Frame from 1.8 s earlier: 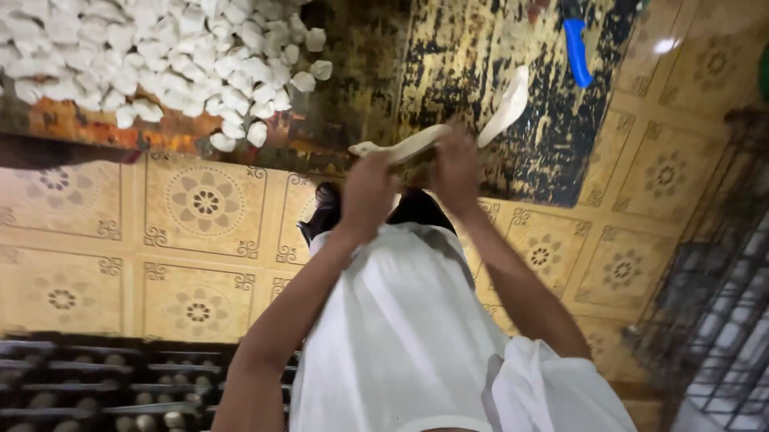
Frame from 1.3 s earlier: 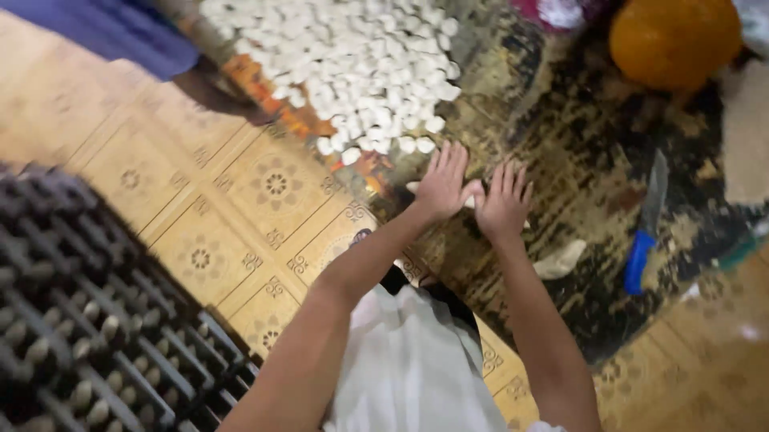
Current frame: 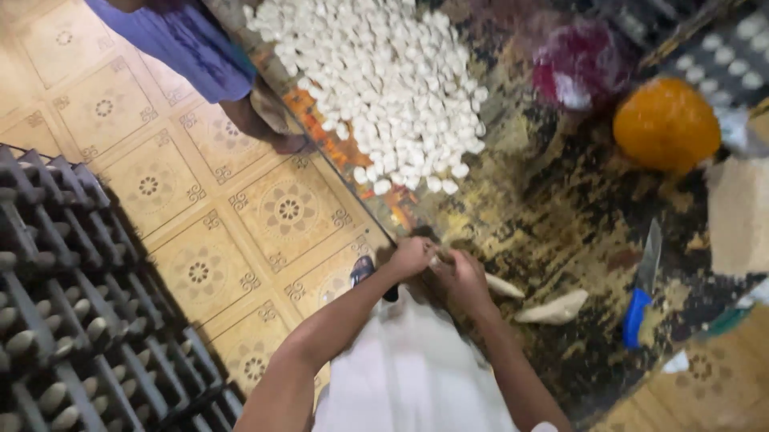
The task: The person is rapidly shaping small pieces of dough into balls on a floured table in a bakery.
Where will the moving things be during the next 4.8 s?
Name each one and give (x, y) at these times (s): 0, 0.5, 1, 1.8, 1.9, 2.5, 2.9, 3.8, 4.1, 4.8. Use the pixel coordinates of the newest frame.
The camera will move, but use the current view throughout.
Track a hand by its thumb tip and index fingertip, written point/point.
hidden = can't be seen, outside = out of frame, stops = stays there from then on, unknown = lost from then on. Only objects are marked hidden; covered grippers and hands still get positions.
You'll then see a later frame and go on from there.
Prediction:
long dough strip: (475, 274) (486, 275) (497, 279) (494, 269) (491, 269) (456, 225) (449, 253) (446, 242) (449, 241) (457, 236)
left hand: (435, 248)/(434, 251) (454, 227)/(446, 246) (448, 245)/(447, 244) (451, 235)/(450, 232) (450, 226)/(440, 237) (462, 221)/(457, 206) (449, 220)/(441, 233) (448, 187)/(438, 186) (453, 238)/(444, 239) (466, 217)/(464, 222)
right hand: (437, 268)/(446, 252) (438, 254)/(445, 261) (447, 254)/(452, 237) (446, 251)/(450, 227) (439, 255)/(448, 228) (451, 235)/(457, 216) (441, 256)/(443, 255) (440, 253)/(443, 250) (447, 250)/(449, 230) (447, 237)/(454, 217)

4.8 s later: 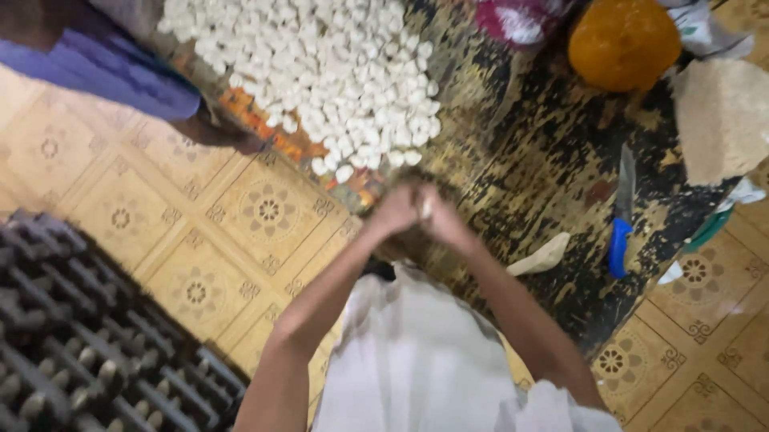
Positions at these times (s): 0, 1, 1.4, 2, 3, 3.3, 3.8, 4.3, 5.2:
long dough strip: (425, 210) (423, 219) (410, 214) (420, 220) (416, 223) (385, 222) hidden hidden hidden
tapered dough strip: (542, 256) (542, 256) (542, 256) (542, 256) (542, 256) (542, 256) (541, 253) (468, 232) (447, 228)
left hand: (427, 191)/(429, 195) (427, 204)/(421, 229) (408, 147)/(390, 131) (421, 196)/(414, 219) (422, 199)/(412, 222) (389, 139)/(364, 114) (447, 244)/(449, 235) (407, 233)/(408, 224) (448, 229)/(442, 221)
right hand: (416, 213)/(420, 191) (412, 236)/(415, 220) (397, 220)/(404, 212) (411, 215)/(421, 226) (404, 222)/(413, 230) (378, 226)/(386, 221) (556, 233)/(562, 234) (432, 239)/(432, 217) (450, 240)/(452, 226)

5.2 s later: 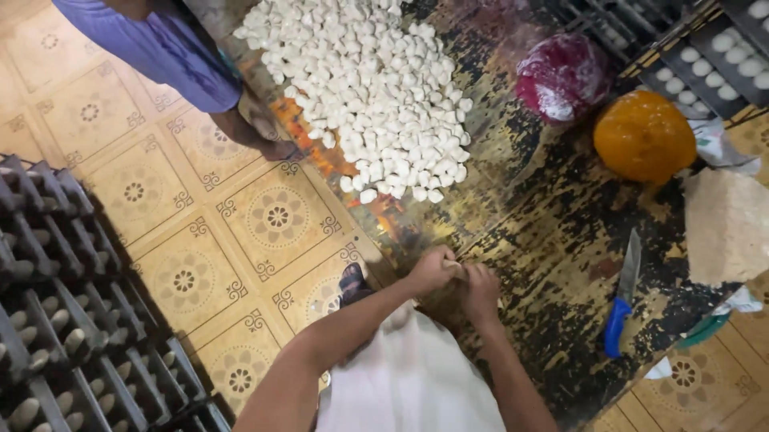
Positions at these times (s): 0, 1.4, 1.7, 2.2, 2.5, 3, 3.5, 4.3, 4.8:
tapered dough strip: (457, 269) (425, 259) (428, 262) (438, 252) (437, 259) (456, 223) (437, 252) (437, 256) hidden
left hand: (458, 269)/(453, 261) (427, 254)/(421, 257) (436, 239)/(426, 258) (451, 238)/(450, 235) (442, 236)/(431, 260) (449, 183)/(439, 154) (442, 228)/(432, 243) (445, 233)/(434, 248) (440, 263)/(444, 261)
right hand: (457, 281)/(462, 269) (418, 269)/(427, 253) (419, 262)/(423, 272) (427, 261)/(432, 230) (421, 255)/(426, 252) (440, 234)/(451, 205) (433, 253)/(434, 256) (432, 253)/(437, 262) (424, 263)/(427, 245)

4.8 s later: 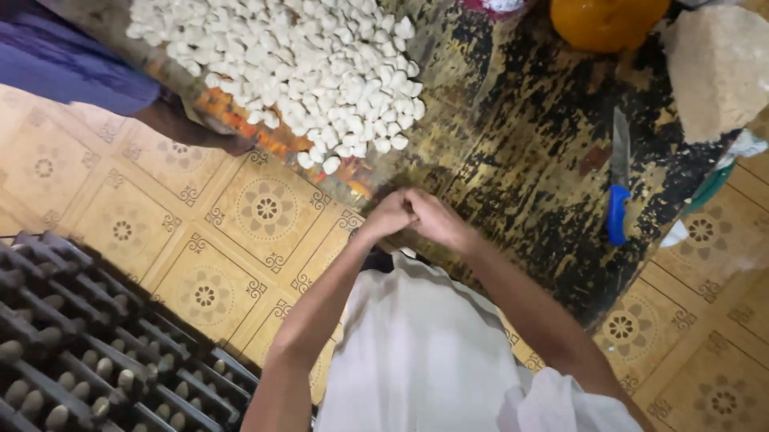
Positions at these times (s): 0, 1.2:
left hand: (419, 217)/(422, 213) (401, 204)/(406, 192)
right hand: (404, 221)/(402, 201) (507, 226)/(506, 223)

